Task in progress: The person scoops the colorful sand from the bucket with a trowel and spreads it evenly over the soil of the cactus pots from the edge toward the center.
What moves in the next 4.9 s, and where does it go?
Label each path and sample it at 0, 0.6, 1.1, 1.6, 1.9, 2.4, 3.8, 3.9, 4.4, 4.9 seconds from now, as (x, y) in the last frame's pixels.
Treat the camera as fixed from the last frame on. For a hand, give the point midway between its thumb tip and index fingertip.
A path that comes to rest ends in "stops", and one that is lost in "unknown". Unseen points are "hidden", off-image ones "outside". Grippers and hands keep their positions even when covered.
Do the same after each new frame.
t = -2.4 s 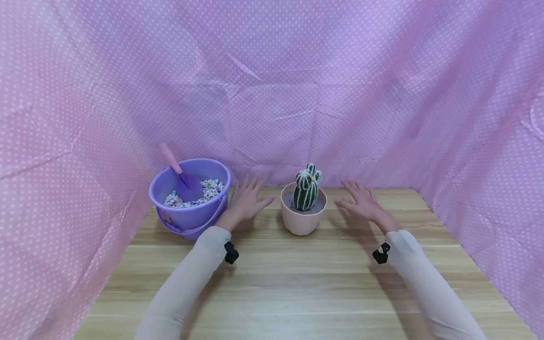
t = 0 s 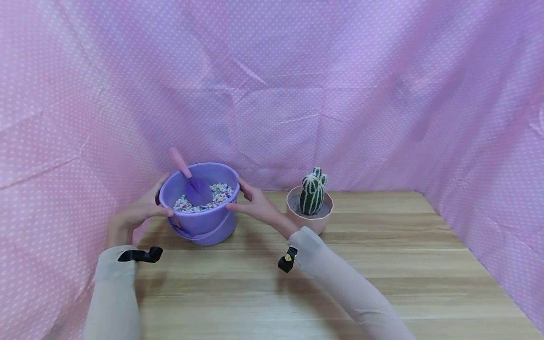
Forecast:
purple plastic bucket: (201, 204) (225, 206) (230, 206) stops
purple trowel with pink handle: (191, 180) (215, 182) (219, 182) (218, 182) (218, 182) (218, 182) (216, 183) (216, 183) (213, 185) (212, 186)
left hand: (171, 194) (196, 193) (197, 192) (199, 189) (196, 179) (201, 162) (207, 175) (206, 177) (204, 181) (199, 188)
right hand: (228, 191) (254, 194) (260, 192) stops

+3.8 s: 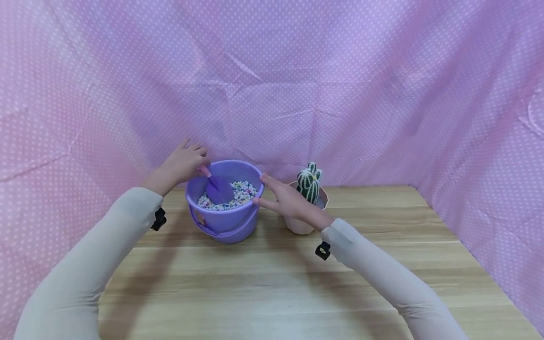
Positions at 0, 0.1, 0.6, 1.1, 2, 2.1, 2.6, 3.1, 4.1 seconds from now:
purple trowel with pink handle: (211, 179) (211, 180) (208, 181) (207, 183) (199, 185) (197, 184) (200, 184) (204, 187) (211, 192)
left hand: (202, 172) (201, 173) (198, 177) (194, 184) (190, 183) (188, 181) (185, 182) (189, 183) (200, 194)

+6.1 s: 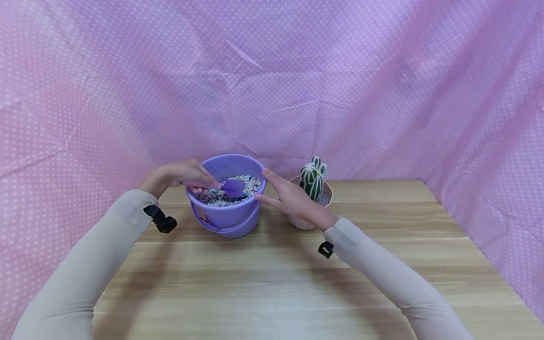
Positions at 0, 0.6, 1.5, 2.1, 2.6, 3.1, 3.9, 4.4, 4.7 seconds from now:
purple trowel with pink handle: (223, 186) (221, 186) (212, 173) (215, 169) (222, 166) (239, 162) (253, 165) (260, 174) (263, 175)
left hand: (212, 190) (210, 190) (202, 175) (205, 170) (212, 168) (229, 163) (243, 166) (250, 176) (253, 178)

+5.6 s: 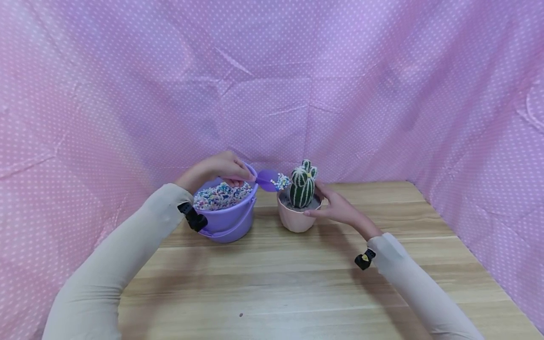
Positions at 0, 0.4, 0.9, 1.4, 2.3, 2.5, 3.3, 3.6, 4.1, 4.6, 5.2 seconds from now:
purple trowel with pink handle: (257, 179) (259, 179) (259, 179) (258, 176) (266, 176) (269, 176) (262, 168) (258, 162) (250, 156) (238, 156) (221, 167)
left hand: (249, 182) (250, 181) (251, 179) (250, 176) (259, 176) (263, 177) (256, 168) (251, 162) (241, 156) (230, 157) (210, 168)
right hand: (307, 195) (306, 196) (306, 196) (307, 196) (307, 196) (307, 196) (307, 196) (307, 196) (307, 196) (308, 195) (314, 184)

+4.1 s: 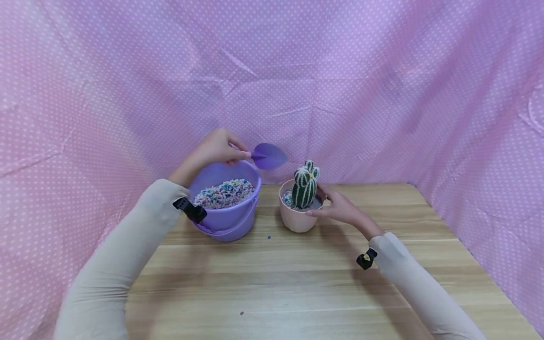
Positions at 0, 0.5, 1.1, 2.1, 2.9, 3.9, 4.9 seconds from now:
purple trowel with pink handle: (253, 156) (241, 156) (225, 166) (206, 179) (203, 180) (207, 185) (210, 189)
left hand: (245, 156) (234, 157) (214, 167) (195, 179) (190, 179) (194, 183) (196, 188)
right hand: (310, 196) (310, 196) (316, 184) (259, 175) (246, 186) unknown

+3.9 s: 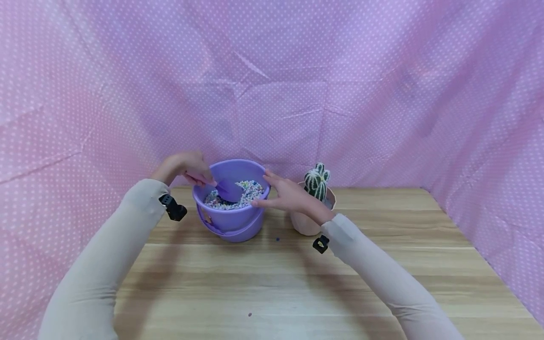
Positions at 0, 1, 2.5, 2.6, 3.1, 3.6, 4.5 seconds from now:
purple trowel with pink handle: (218, 186) (221, 190) (227, 192) (227, 194) (230, 193) (229, 191) (223, 188)
left hand: (206, 184) (208, 189) (216, 193) (215, 194) (219, 196) (218, 195) (208, 191)

